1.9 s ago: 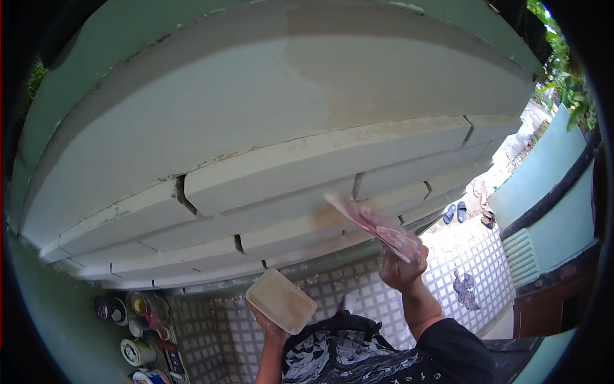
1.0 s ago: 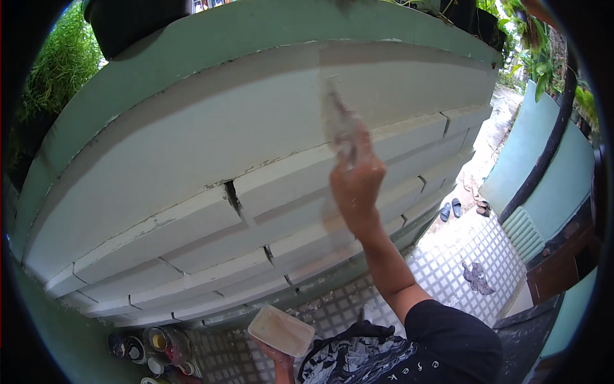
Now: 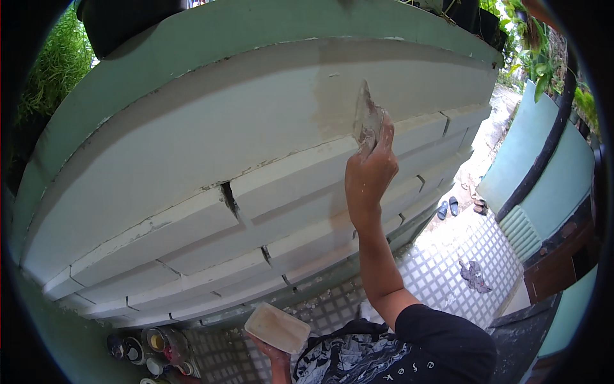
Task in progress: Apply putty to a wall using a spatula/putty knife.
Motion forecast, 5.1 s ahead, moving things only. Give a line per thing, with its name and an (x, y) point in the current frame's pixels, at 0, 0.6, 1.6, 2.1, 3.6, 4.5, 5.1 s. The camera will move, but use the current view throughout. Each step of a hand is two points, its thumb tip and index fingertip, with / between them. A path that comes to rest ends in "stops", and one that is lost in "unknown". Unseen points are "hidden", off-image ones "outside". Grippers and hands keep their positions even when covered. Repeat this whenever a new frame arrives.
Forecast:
red plastic putty spatula: (366, 119) (317, 127) (335, 131) (364, 120) (373, 95) (290, 127) (302, 106)
rectangular plastic putty tub: (277, 328) (287, 321) (302, 316) (306, 314) (294, 322) (291, 322) (285, 322)
left hand: (247, 336)/(259, 314) (257, 328)/(270, 307) (272, 322)/(285, 301) (275, 320)/(288, 300) (264, 331)/(275, 311) (260, 332)/(273, 311) (255, 329)/(266, 311)
right hand: (362, 149)/(377, 112) (328, 160)/(326, 130) (351, 158)/(346, 133) (376, 147)/(376, 120) (367, 124)/(376, 90) (303, 156)/(288, 137) (317, 132)/(294, 125)

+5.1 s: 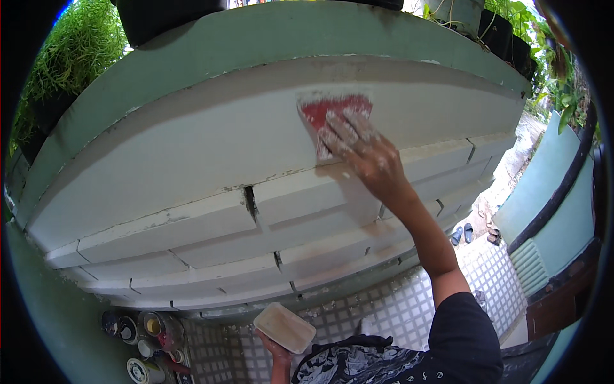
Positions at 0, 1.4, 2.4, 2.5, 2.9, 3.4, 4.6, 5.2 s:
red plastic putty spatula: (334, 120) (413, 117) (319, 117) (359, 119) (340, 100) (368, 106) (426, 115) (463, 110)
rectangular plastic putty tub: (285, 327) hidden (278, 328) (277, 326) (278, 321) (289, 319) (321, 313) (335, 311)
right hand: (346, 148)/(324, 138) (402, 147)/(403, 119) (333, 155)/(333, 119) (365, 152)/(371, 123) (341, 141)/(335, 103) (364, 132)/(376, 101) (424, 132)/(433, 104) (455, 127)/(468, 100)

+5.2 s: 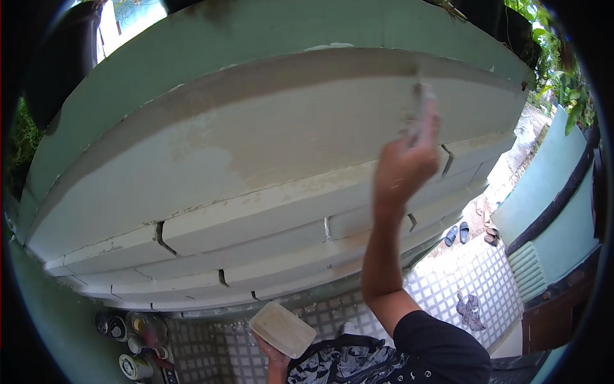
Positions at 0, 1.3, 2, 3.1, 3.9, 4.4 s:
red plastic putty spatula: (422, 110) (392, 233) (291, 310) (285, 318) (294, 306) (278, 309)
rectangular plastic putty tub: (282, 329) (288, 313) (278, 317) (272, 313) (270, 321) (250, 335)
left hand: (250, 330)/(266, 313) (256, 314)/(273, 296) (245, 316)/(270, 298) (242, 315)/(263, 298) (239, 321)/(258, 304) (218, 332)/(237, 318)
right hand: (409, 135)/(429, 95) (412, 251)/(434, 224) (295, 316)/(296, 298) (287, 323)/(288, 305) (308, 307)/(310, 288) (289, 315)/(294, 285)

